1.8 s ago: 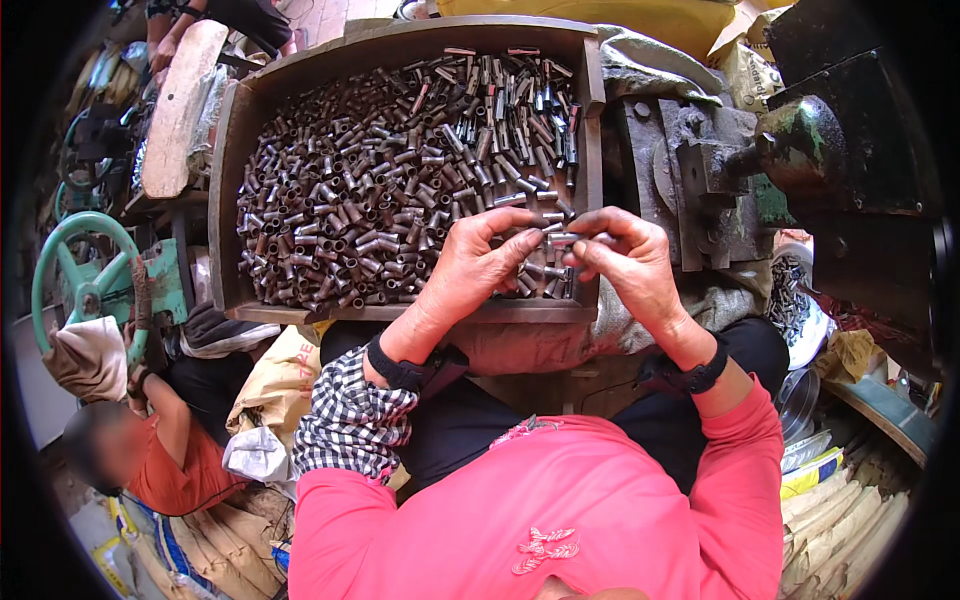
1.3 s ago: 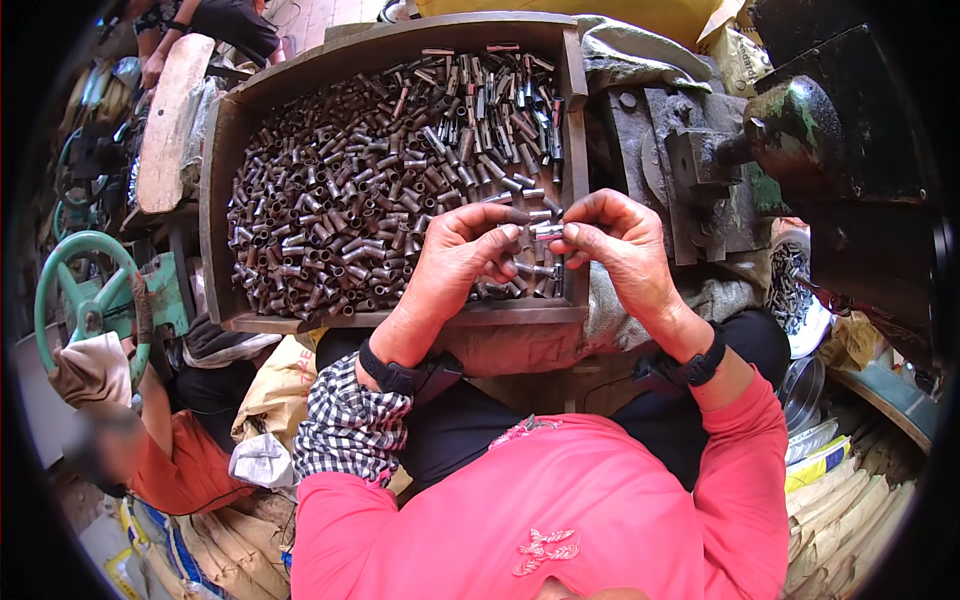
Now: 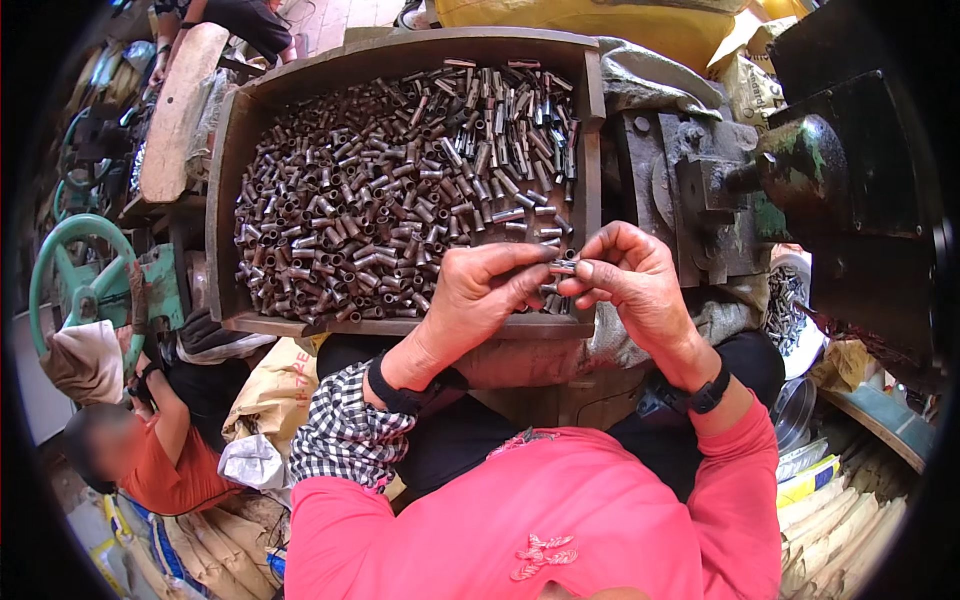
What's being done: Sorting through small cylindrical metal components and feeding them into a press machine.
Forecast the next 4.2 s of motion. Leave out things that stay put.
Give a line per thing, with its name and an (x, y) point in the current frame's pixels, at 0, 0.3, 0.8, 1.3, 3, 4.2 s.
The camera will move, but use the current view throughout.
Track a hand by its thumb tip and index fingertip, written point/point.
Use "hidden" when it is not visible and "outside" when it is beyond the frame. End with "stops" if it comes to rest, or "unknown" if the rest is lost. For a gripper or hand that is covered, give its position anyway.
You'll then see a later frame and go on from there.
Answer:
small metal cylinder: (562, 267) (557, 302) (455, 225) hidden (501, 225) (532, 257)
small metal cylinder: hidden hidden hidden hidden (543, 237) (552, 261)
left hand: (544, 279)/(559, 259) (556, 321)/(570, 285) (458, 237)/(472, 211) (480, 267)/(486, 258) (518, 240)/(523, 231) (544, 265)/(546, 244)
right hand: (585, 265)/(586, 257) (583, 298)/(574, 277) (528, 159)/(536, 140) (553, 196)/(546, 176) (570, 229)/(568, 230) (567, 246)/(567, 246)

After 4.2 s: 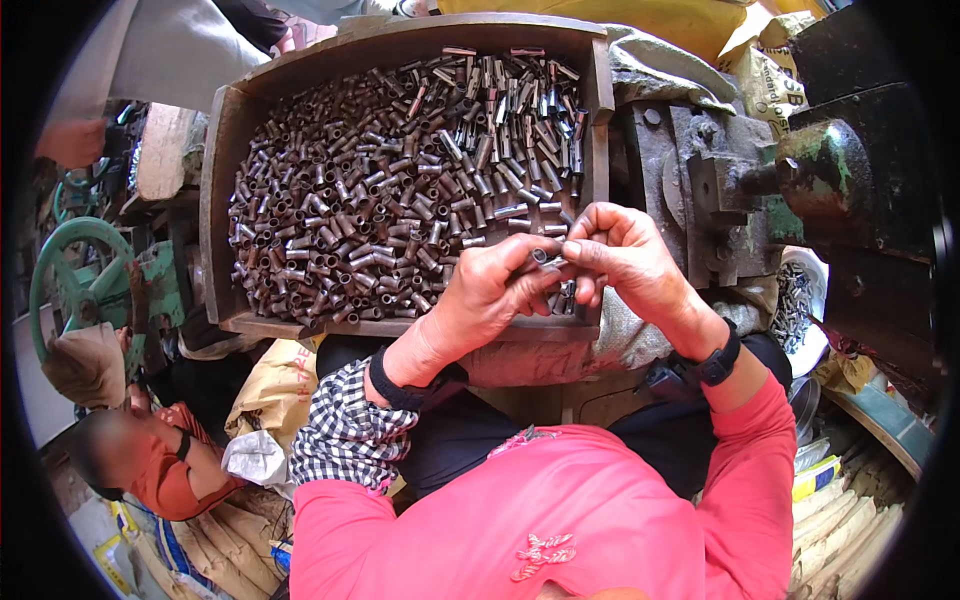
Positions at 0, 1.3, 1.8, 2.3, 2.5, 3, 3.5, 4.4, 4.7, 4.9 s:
press handwheel with red plaid cloth: hidden hidden hidden hidden (928, 379) hidden hidden (928, 368) (902, 393) (902, 393)
small metal cylinder: (537, 258) hidden hidden hidden hidden (682, 183) (687, 185) hidden hidden hidden
small metal cylinder: (558, 262) (663, 160) (677, 183) (682, 182) hidden hidden hidden hidden hidden hidden
left hand: (549, 267)/(552, 244) (652, 163)/(646, 160) (661, 183)/(660, 179) (684, 185)/(678, 177) (692, 188)/(686, 177) (681, 186)/(684, 170) (698, 191)/(692, 183) (558, 235)/(555, 211) (500, 288)/(501, 269) (502, 287)/(502, 265)
right hand: (574, 248)/(575, 247) (905, 358)/(926, 345) unknown

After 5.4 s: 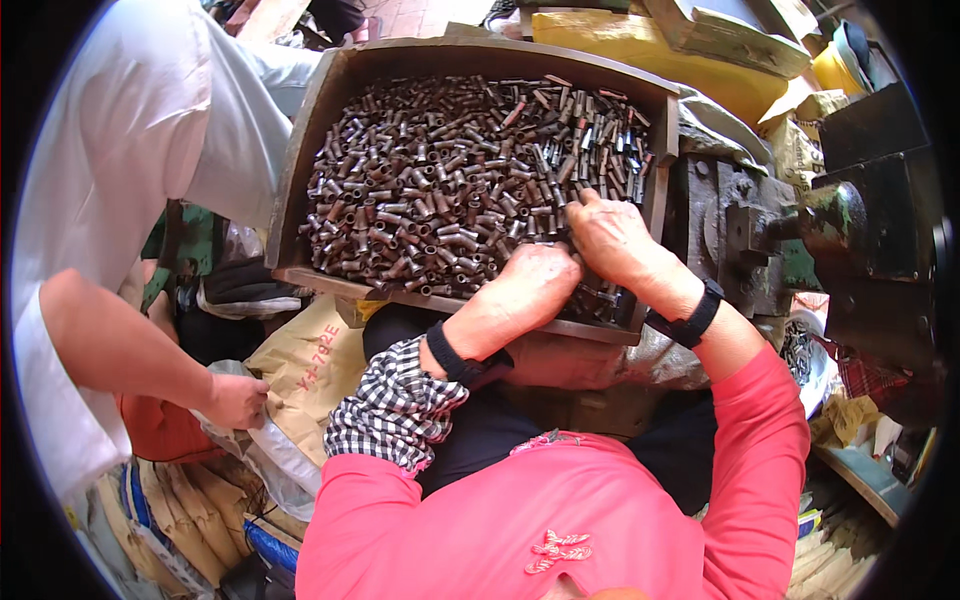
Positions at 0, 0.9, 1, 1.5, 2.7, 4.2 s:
small metal cylinder: hidden (630, 250) (625, 242) (613, 251) hidden (580, 228)
left hand: (561, 283)/(566, 274) (586, 241)/(599, 241) (589, 242)/(599, 240) (596, 244)/(600, 241) (611, 299)/(612, 274) (586, 240)/(591, 241)
right hand: (582, 233)/(585, 224) (642, 248)/(629, 236) (639, 247)/(628, 239) (638, 249)/(623, 261) (612, 283)/(610, 307) (623, 260)/(623, 256)

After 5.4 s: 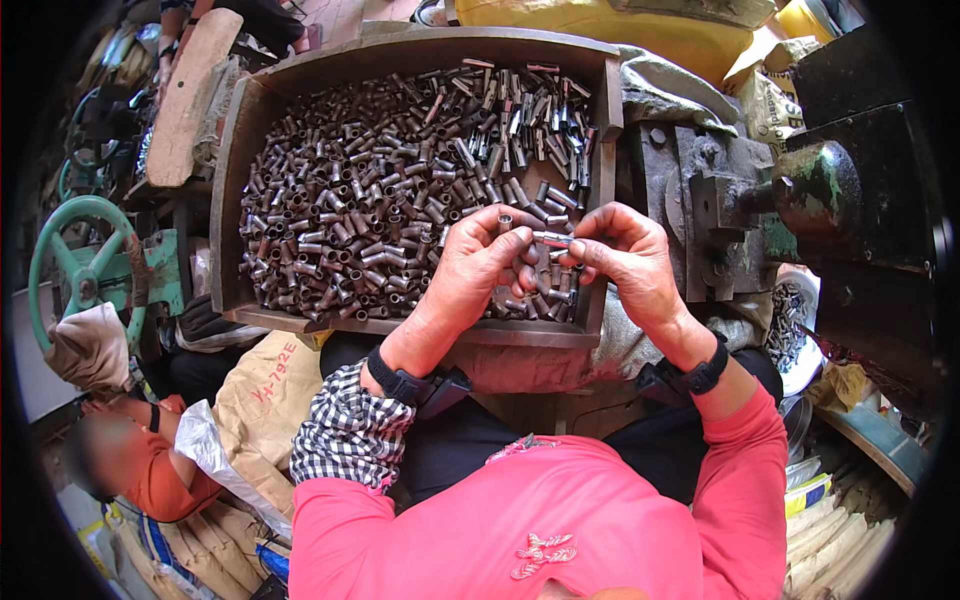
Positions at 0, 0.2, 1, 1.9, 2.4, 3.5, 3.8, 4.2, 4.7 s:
small metal cylinder: (506, 222) (511, 226) (469, 206) (486, 217) (495, 223) (509, 239) (510, 265) (510, 244) (474, 233)
small metal cylinder: (552, 238) (553, 244) (483, 205) (501, 216) (510, 222) (523, 232) (532, 259) (529, 240) (490, 228)
small metal cylinder: hidden hidden hidden (574, 214) (556, 241) (556, 244) (558, 262) (554, 253) (526, 239)
left hand: (525, 230)/(532, 225) (534, 240)/(542, 230) (490, 216)/(500, 201) (512, 255)/(507, 235) (520, 236)/(526, 228) (537, 246)/(534, 241) (546, 279)/(539, 265) (546, 265)/(543, 257) (504, 238)/(503, 229)
right hand: (579, 244)/(581, 235) (577, 247)/(580, 237) (571, 201)/(574, 194) (574, 222)/(579, 204) (580, 232)/(575, 228) (583, 237)/(583, 242) (573, 255)/(578, 261) (575, 250)/(578, 253) (791, 411)/(820, 399)

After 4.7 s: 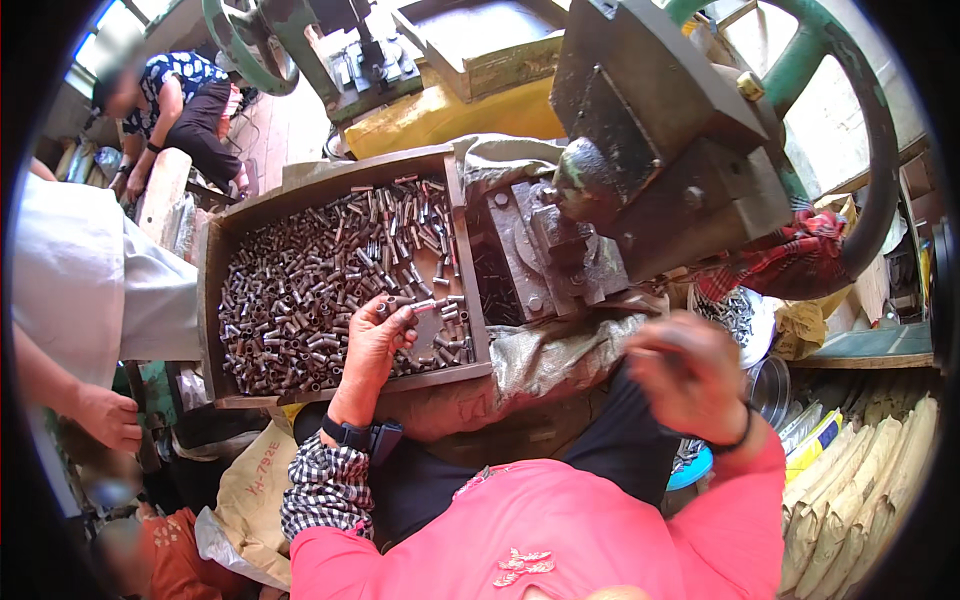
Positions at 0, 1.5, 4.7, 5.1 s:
press handwheel with red plaid cloth: (795, 255) (845, 210) (779, 282) (779, 282)
small metal cylinder: (423, 306) (535, 238) hidden hidden
left hand: (405, 309)/(405, 303) (539, 238)/(533, 237) (436, 330)/(432, 310) (418, 342)/(416, 326)
right hand: (639, 351)/(648, 327) (894, 205)/(885, 196) unknown

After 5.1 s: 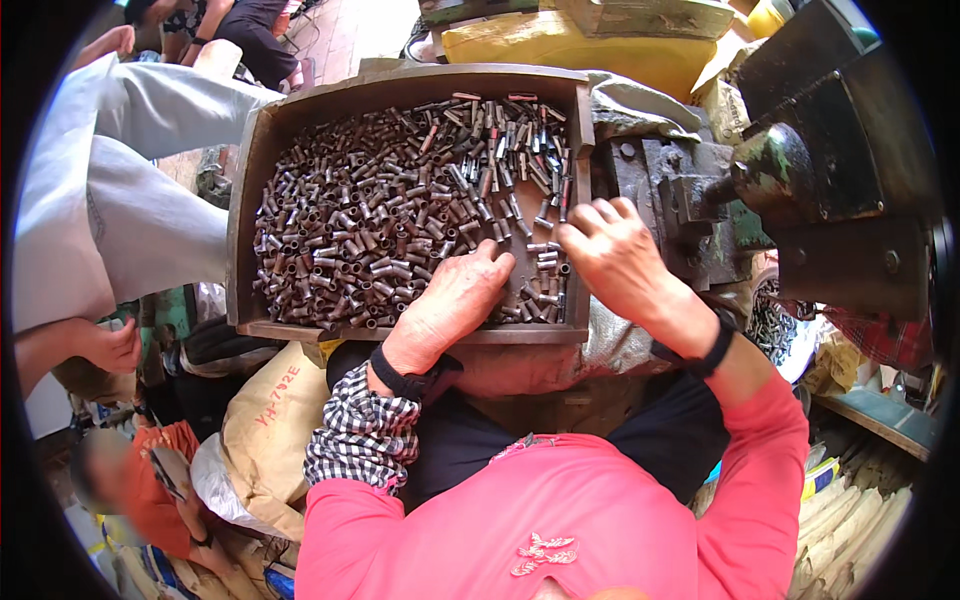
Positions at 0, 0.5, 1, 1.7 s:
left hand: (494, 289)/(496, 270) (478, 280)/(481, 276) (480, 274)/(485, 270) (533, 250)/(532, 247)
right hand: (585, 248)/(582, 242) (527, 208)/(522, 196) (546, 251)/(549, 237) (554, 244)/(552, 236)

